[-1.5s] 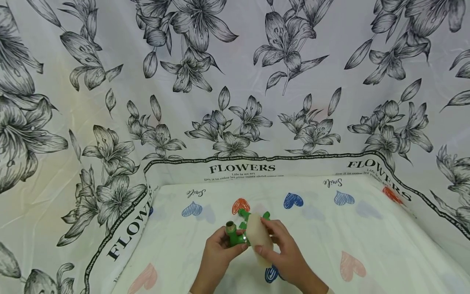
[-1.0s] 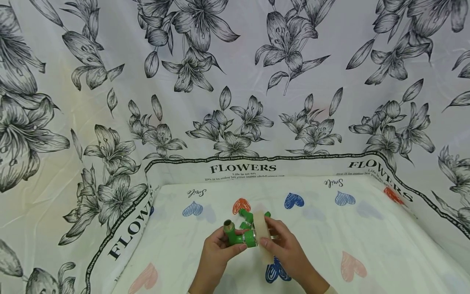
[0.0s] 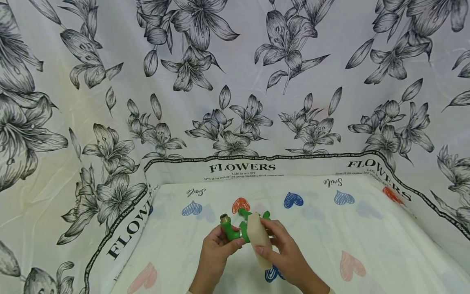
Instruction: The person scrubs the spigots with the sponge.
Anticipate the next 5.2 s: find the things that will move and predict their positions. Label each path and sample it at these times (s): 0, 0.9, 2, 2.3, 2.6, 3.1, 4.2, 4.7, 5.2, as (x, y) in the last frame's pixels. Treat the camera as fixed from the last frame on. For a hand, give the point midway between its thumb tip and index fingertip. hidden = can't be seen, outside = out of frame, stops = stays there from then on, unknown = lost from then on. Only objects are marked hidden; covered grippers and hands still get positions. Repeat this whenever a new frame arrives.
beige sponge: (258, 235) (261, 232) (258, 234) (260, 233) (258, 233) (253, 237) (266, 233) (274, 227) (297, 224)
green spigot: (233, 231) (235, 234) (234, 233) (235, 233) (234, 232) (220, 224) (153, 245) (157, 244) (152, 249)
left hand: (236, 234) (238, 237) (236, 235) (237, 236) (235, 233) (213, 225) (141, 244) (146, 233) (208, 202)
right hand: (251, 231) (255, 228) (251, 231) (254, 228) (251, 230) (247, 235) (259, 229) (268, 222) (293, 219)

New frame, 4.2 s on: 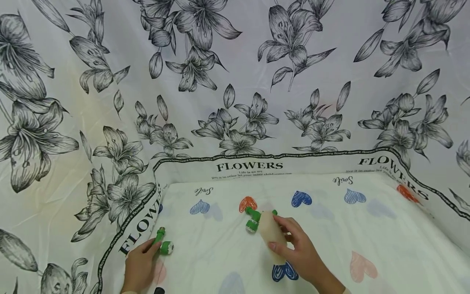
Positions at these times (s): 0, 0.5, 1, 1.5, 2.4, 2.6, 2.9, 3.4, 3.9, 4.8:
beige sponge: (271, 233) (280, 227) (303, 224) (307, 225) (298, 228) (288, 230) (271, 232) (269, 233) (276, 224) (263, 237)
green spigot: (253, 217) (253, 217) (253, 217) (253, 217) (247, 217) (247, 215) (253, 222) (257, 222) (259, 228) (251, 215)
left hand: (151, 241) (155, 231) (214, 201) (239, 212) (236, 208) (236, 204) (244, 206) (249, 210) (251, 214) (245, 212)
right hand: (264, 229) (273, 222) (298, 219) (303, 220) (292, 223) (282, 225) (265, 228) (263, 229) (269, 220) (257, 233)

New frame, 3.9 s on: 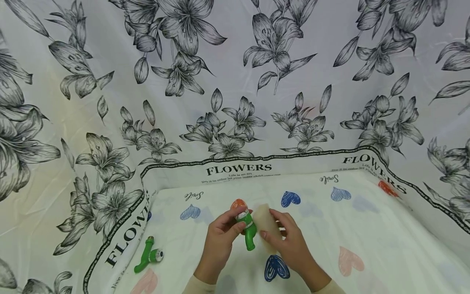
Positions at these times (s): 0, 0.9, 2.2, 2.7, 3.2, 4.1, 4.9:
beige sponge: (266, 225) (253, 237) (266, 226) (262, 232) (254, 238) (261, 232) (257, 236)
green spigot: (249, 228) (241, 216) (249, 229) (247, 227) (240, 217) (244, 228) (242, 226)
right hand: (259, 220) (247, 234) (259, 222) (254, 228) (247, 237) (253, 228) (250, 233)

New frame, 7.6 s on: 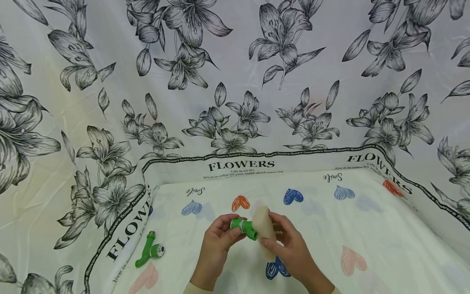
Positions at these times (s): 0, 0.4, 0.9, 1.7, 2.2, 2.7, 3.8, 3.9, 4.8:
beige sponge: (264, 229) (260, 234) (264, 228) (273, 220) (265, 227) (258, 232) (267, 223) (272, 220) (262, 228)
left hand: (234, 223) (232, 222) (235, 224) (239, 226) (239, 227) (246, 232) (249, 241) (249, 241) (247, 236)
right hand: (258, 226) (253, 230) (257, 225) (266, 217) (259, 223) (252, 229) (261, 219) (264, 216) (256, 224)

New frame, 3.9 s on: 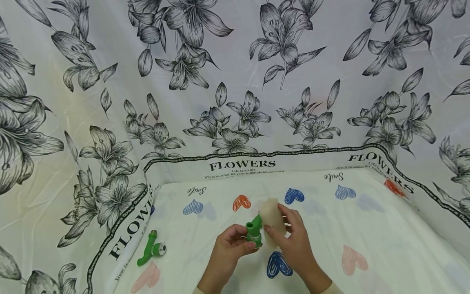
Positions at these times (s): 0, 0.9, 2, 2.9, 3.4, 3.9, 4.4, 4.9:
beige sponge: (272, 219) (263, 227) (267, 224) (267, 223) (254, 236) (256, 236) (262, 235) (256, 237)
green spigot: (253, 232) (250, 227) (252, 230) (250, 224) (243, 217) stops
left hand: (250, 240) (248, 235) (249, 237) (248, 232) (242, 227) stops
right hand: (265, 215) (256, 224) (260, 221) (261, 219) (246, 235) (249, 235) (254, 230) (249, 236)

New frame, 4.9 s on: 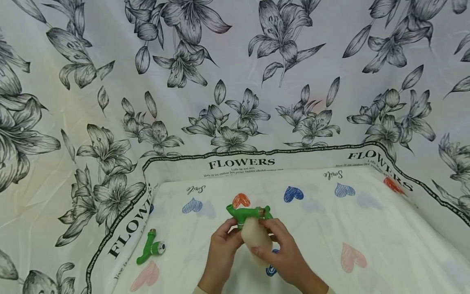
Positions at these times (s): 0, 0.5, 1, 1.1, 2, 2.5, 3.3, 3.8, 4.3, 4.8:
beige sponge: (256, 236) (260, 233) (261, 233) (259, 235) (258, 231) (259, 225) (254, 234) (260, 228) (254, 233) (256, 233)
right hand: (248, 235) (252, 225) (252, 226) (250, 227) (250, 227) (253, 224) (247, 231) (253, 224) (247, 232) (248, 230)

